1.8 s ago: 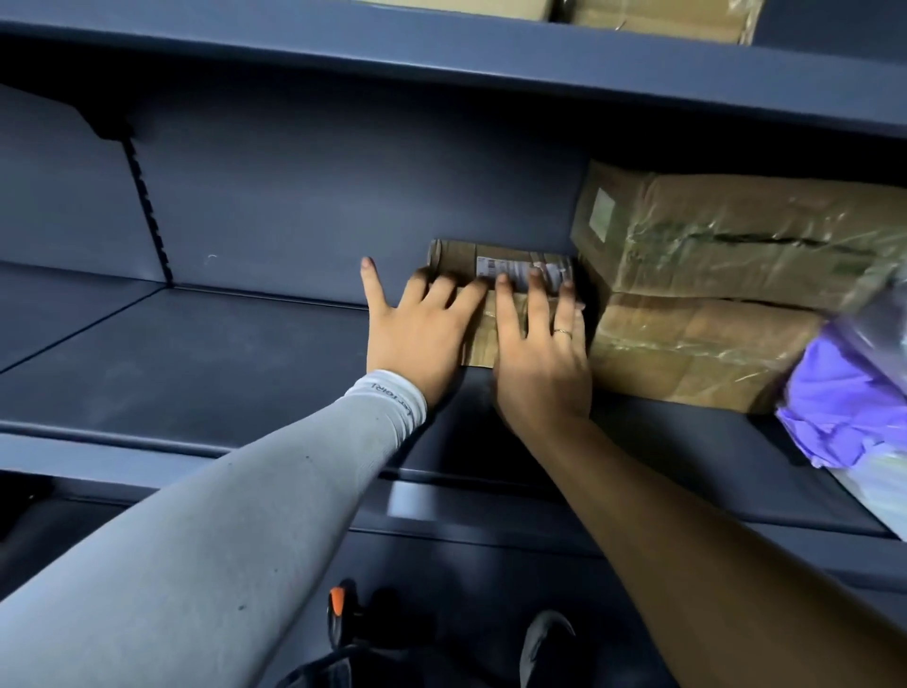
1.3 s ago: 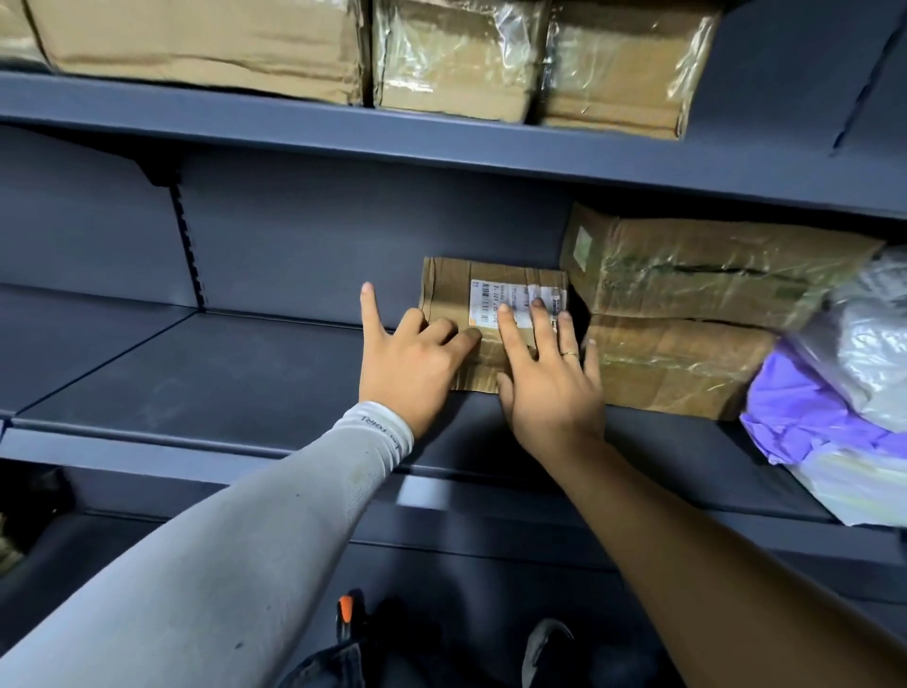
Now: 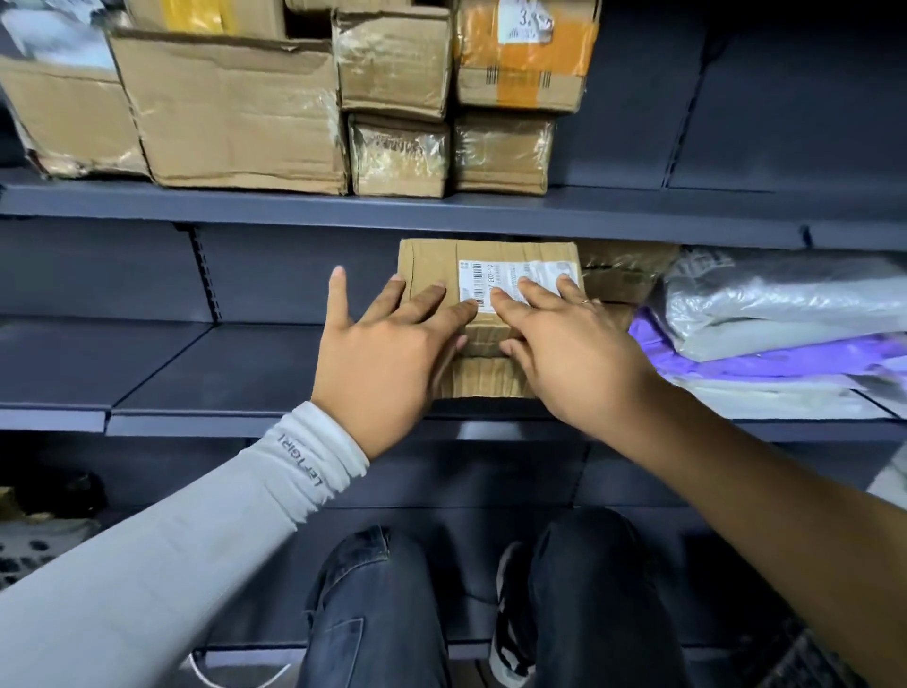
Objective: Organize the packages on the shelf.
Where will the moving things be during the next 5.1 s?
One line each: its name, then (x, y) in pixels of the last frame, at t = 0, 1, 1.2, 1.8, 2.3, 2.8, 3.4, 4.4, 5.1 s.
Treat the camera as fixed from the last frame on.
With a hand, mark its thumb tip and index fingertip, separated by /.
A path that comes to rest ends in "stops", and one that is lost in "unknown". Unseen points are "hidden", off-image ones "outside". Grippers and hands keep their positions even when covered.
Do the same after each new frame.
small cardboard box with white label: (489, 312) (665, 146) (701, 153) (697, 148) (685, 157) (666, 155) (628, 153) (630, 152) (618, 155)
left hand: (455, 333)/(456, 305) (649, 128)/(640, 121) (684, 134)/(693, 110) (694, 127)/(708, 71) (717, 139)/(700, 99) (660, 150)/(677, 93) (618, 158)/(610, 103) (617, 148)/(595, 102) (566, 319)/(562, 259)
right hand: (507, 335)/(496, 281) (691, 151)/(684, 119) (709, 166)/(708, 141) (709, 147)/(733, 118) (696, 165)/(722, 92) (663, 171)/(698, 96) (610, 183)/(614, 122) (619, 159)/(617, 129) (667, 232)/(703, 186)

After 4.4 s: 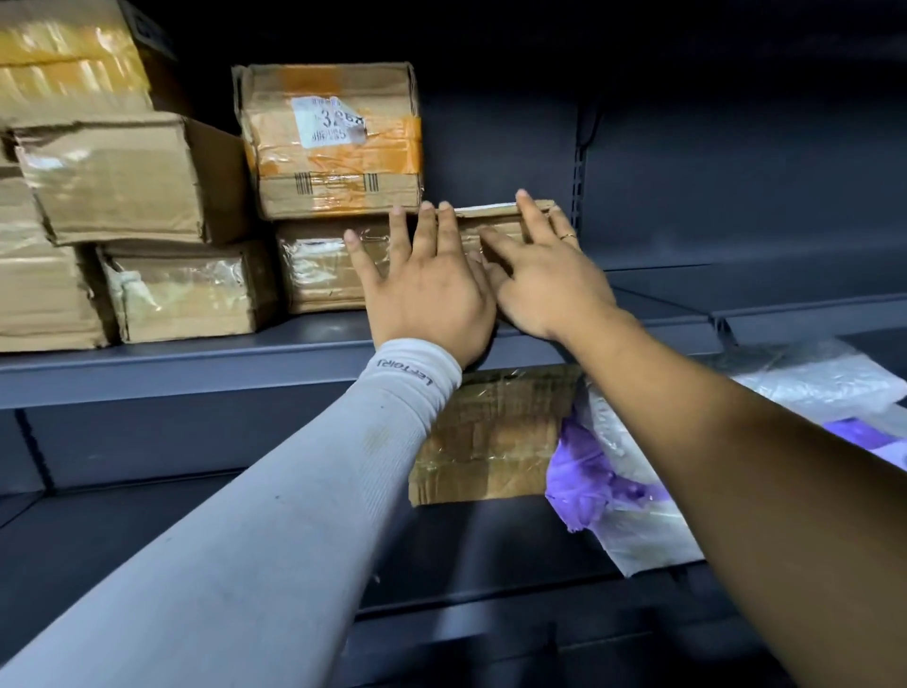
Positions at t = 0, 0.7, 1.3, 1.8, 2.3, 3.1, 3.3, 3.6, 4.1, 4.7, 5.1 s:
flat cardboard box with red print: (499, 397) (499, 397) (499, 397) (475, 404) (415, 429) (356, 463) (362, 457) (359, 463) (343, 482) (107, 662) hidden
left hand: (469, 250)/(437, 201) (437, 479)/(419, 397) (447, 464)/(432, 397) (447, 480)/(423, 399) (398, 506)/(367, 424) (340, 535)/(299, 460) (337, 533)/(336, 479) (384, 524)/(369, 451) (313, 581)/(361, 490) (205, 653)/(239, 544) outside
right hand: (485, 259)/(482, 225) (545, 350)/(582, 286) (509, 454)/(527, 394) (506, 450)/(529, 380) (466, 490)/(491, 421) (434, 485)/(468, 400) (442, 490)/(463, 429) (444, 497)/(463, 441) (439, 540)/(417, 458) (332, 636)/(331, 508) outside/(246, 618)

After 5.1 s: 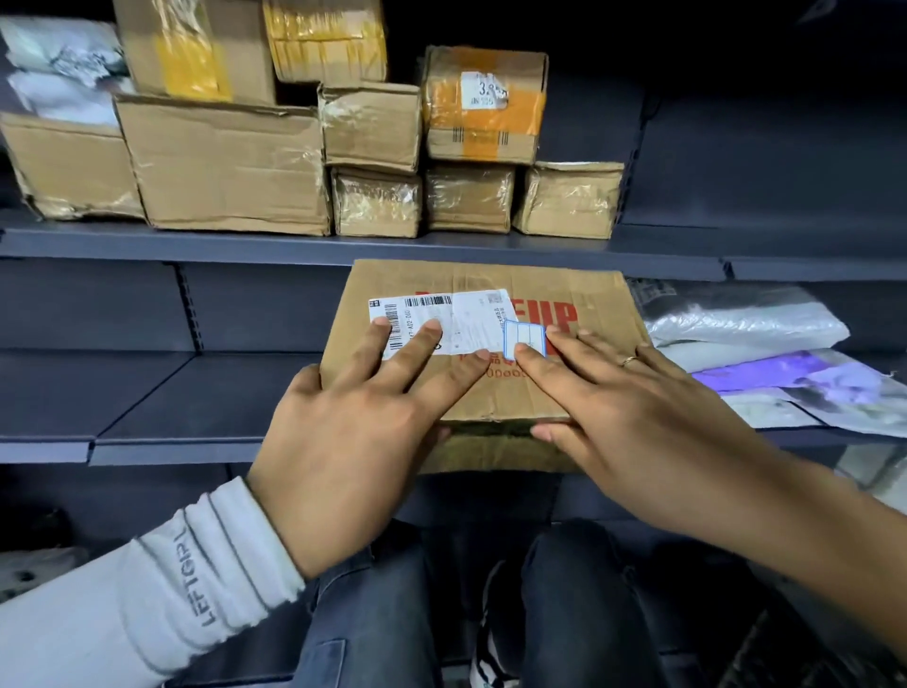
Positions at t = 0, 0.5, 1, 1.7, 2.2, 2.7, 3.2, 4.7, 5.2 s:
small cardboard box with white label: (570, 200) (570, 200) (570, 200) (570, 200) (570, 200) (593, 193) (595, 197) (571, 199) (571, 199)
flat cardboard box with red print: (485, 355) (564, 239) (644, 223) (750, 229) (784, 233) (801, 213) (764, 212) (694, 203) (694, 203)
left hand: (435, 429)/(469, 351) (516, 282)/(562, 212) (590, 246)/(637, 200) (680, 214)/(725, 179) (704, 209)/(740, 149) (654, 224)/(638, 181) (631, 221)/(610, 176) (627, 213)/(598, 175) (595, 361)/(593, 307)
right hand: (535, 413)/(521, 335) (592, 300)/(594, 225) (663, 268)/(668, 219) (785, 287)/(795, 247) (802, 258)/(821, 234) (765, 195)/(790, 187) (713, 188)/(745, 176) (648, 217)/(685, 167) (610, 328)/(643, 280)

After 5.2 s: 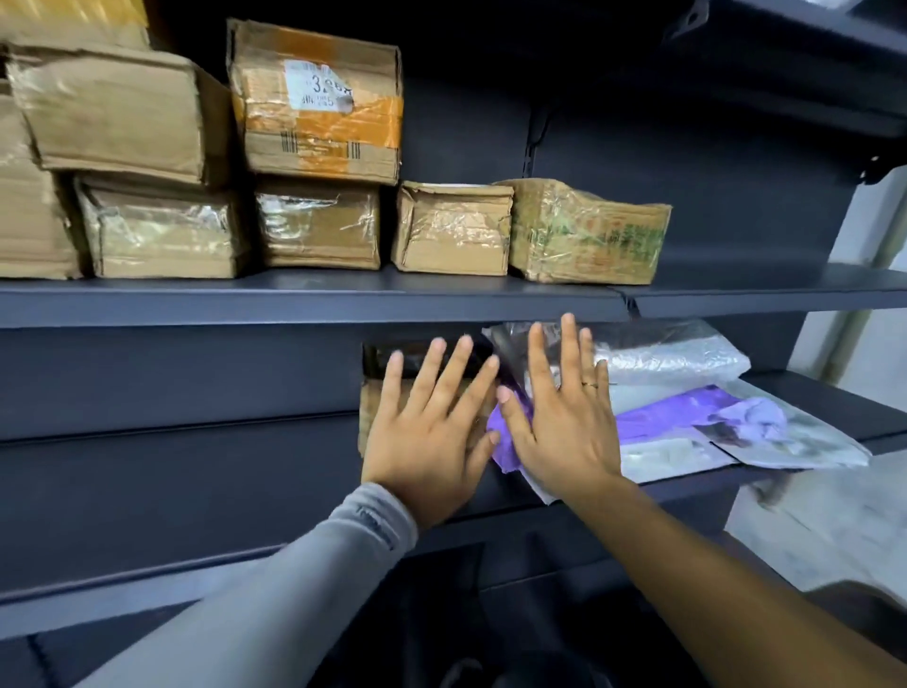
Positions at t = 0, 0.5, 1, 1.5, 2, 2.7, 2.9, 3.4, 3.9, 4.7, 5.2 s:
brown taped box with marked label: (380, 397) (380, 397) (417, 404) (396, 413) (377, 481) (302, 525) (299, 531) (280, 528) (288, 533) (351, 616) hidden
left hand: (492, 430)/(484, 361) (436, 449)/(420, 394) (394, 394)/(400, 369) (362, 421)/(387, 385) (332, 480)/(356, 439) (359, 514)/(345, 453) (331, 516)/(319, 460) (342, 591)/(331, 470) (307, 560)/(319, 482) (401, 496)/(437, 395) (448, 361)/(487, 234)
right hand: (506, 387)/(541, 325) (450, 446)/(466, 393) (440, 412)/(451, 365) (442, 419)/(434, 392) (447, 476)/(443, 441) (380, 559)/(404, 447) (406, 546)/(415, 414) (365, 558)/(382, 457) (347, 556)/(360, 490) (464, 494)/(471, 388) (560, 380)/(536, 215)

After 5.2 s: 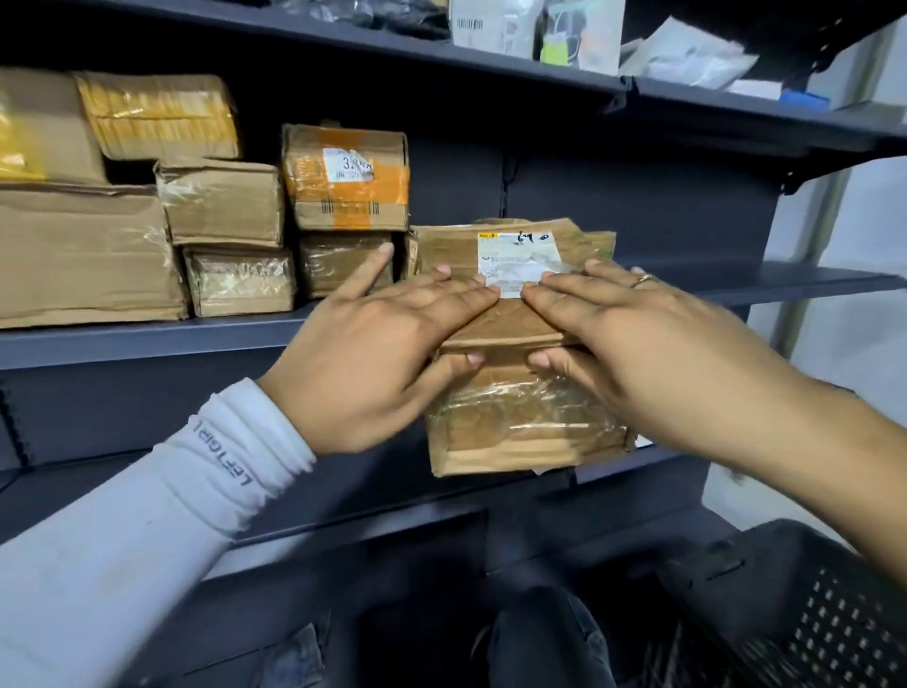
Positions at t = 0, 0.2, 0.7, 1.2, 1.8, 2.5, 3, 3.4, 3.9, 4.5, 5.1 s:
brown taped box with marked label: (513, 345) (511, 259) (490, 205) (478, 200) (481, 186) (466, 184) stops
left hand: (477, 351)/(488, 283) (476, 272)/(491, 205) (471, 189)/(479, 147) (469, 170)/(468, 136) (465, 198)/(467, 140) (450, 237)/(446, 196) (448, 252)/(443, 197) (448, 253)/(445, 194) (451, 258)/(442, 197) (482, 259)/(476, 209) (594, 424)/(591, 372)
right hand: (530, 354)/(514, 272) (539, 272)/(532, 206) (512, 197)/(506, 148) (499, 179)/(496, 139) (463, 251)/(476, 189) (449, 238)/(464, 160) (444, 250)/(459, 164) (445, 266)/(461, 186) (453, 272)/(458, 191) (518, 272)/(519, 218) (621, 402)/(622, 352)

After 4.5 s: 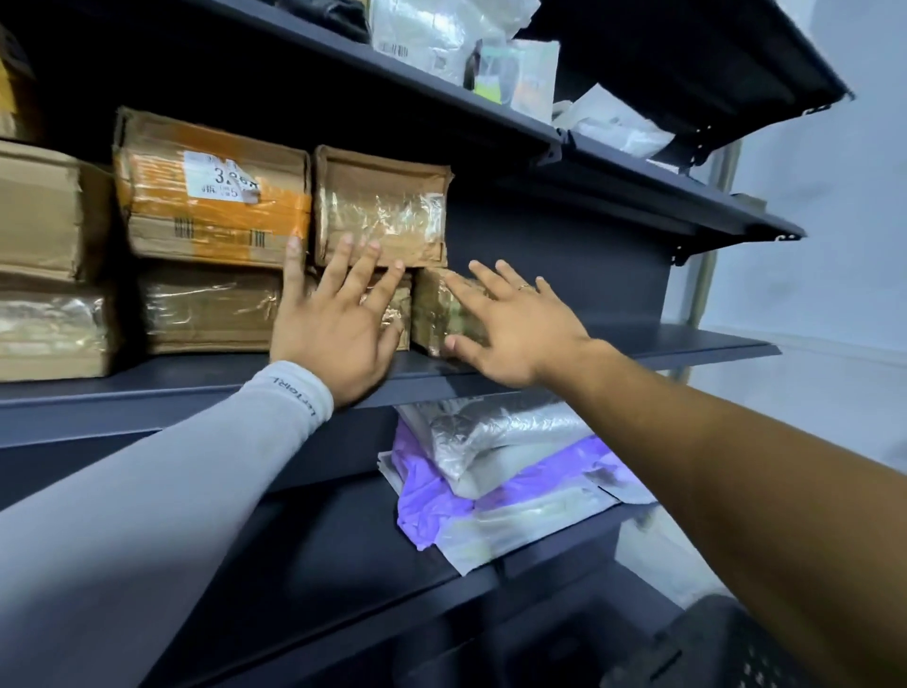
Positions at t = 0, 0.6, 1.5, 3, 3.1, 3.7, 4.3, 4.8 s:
silver plastic mailer bag: (496, 426) (496, 426) (520, 424) (631, 462) (666, 461) (871, 375) (656, 342) (646, 336)
left hand: (402, 315)/(395, 253) (534, 521)/(529, 453) (524, 479)/(510, 431) (590, 515)/(603, 468) (618, 510)/(637, 464) (780, 421)/(829, 362) (619, 355)/(643, 313) (612, 354)/(633, 319)
right hand: (447, 334)/(449, 268) (565, 494)/(562, 430) (547, 460)/(541, 421) (672, 521)/(637, 465) (706, 519)/(672, 464) (902, 437)/(870, 369) (680, 369)/(664, 323) (658, 374)/(655, 325)

